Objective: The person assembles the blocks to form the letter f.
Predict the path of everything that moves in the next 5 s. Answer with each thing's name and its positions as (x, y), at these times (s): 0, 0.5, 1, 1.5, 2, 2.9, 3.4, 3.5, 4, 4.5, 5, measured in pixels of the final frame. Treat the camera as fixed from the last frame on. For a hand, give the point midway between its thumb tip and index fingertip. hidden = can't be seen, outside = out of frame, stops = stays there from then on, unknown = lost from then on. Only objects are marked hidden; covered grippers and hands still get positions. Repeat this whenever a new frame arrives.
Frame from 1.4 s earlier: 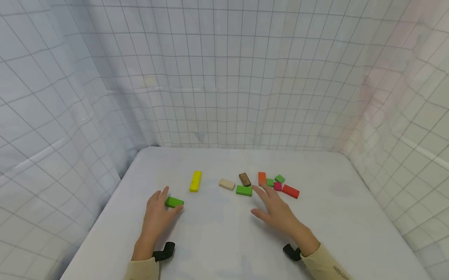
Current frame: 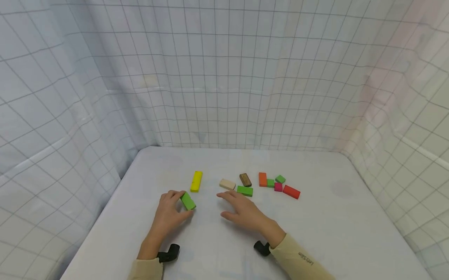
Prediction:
green rectangular block: (188, 201) (208, 206) (223, 217) (228, 225) stops
left hand: (182, 201) (202, 207) (217, 216) (221, 223) (221, 225) unknown
right hand: (212, 204) (214, 205) (220, 211) (224, 219) (224, 221) (223, 221) (227, 210) (227, 204) (208, 181) (193, 175) (189, 178)

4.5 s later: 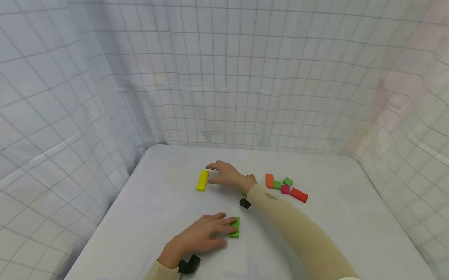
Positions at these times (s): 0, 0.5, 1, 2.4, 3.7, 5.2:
long yellow block: (203, 180) (203, 180) (202, 180) (212, 173) (234, 197) (235, 204)
right hand: (200, 174) (195, 178) (195, 178) (205, 166) (227, 187) (228, 202)

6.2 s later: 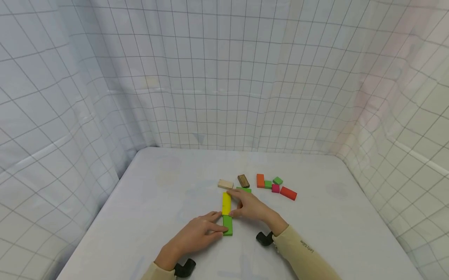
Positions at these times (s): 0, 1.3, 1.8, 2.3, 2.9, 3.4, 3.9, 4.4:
left hand: (218, 232) (218, 226) (224, 219) (225, 222) unknown
right hand: (220, 202) (222, 201) (227, 189) (234, 190) stops

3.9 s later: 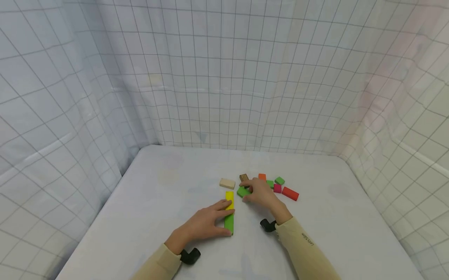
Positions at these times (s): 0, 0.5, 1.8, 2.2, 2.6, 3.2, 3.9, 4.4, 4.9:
green rectangular block: (243, 193) (243, 194) (235, 181) (231, 182) stops
pale beige wooden block: (227, 184) (227, 184) (223, 183) (220, 183) stops
right hand: (234, 193) (233, 191) (227, 177) (223, 177) (222, 178) (223, 181) stops

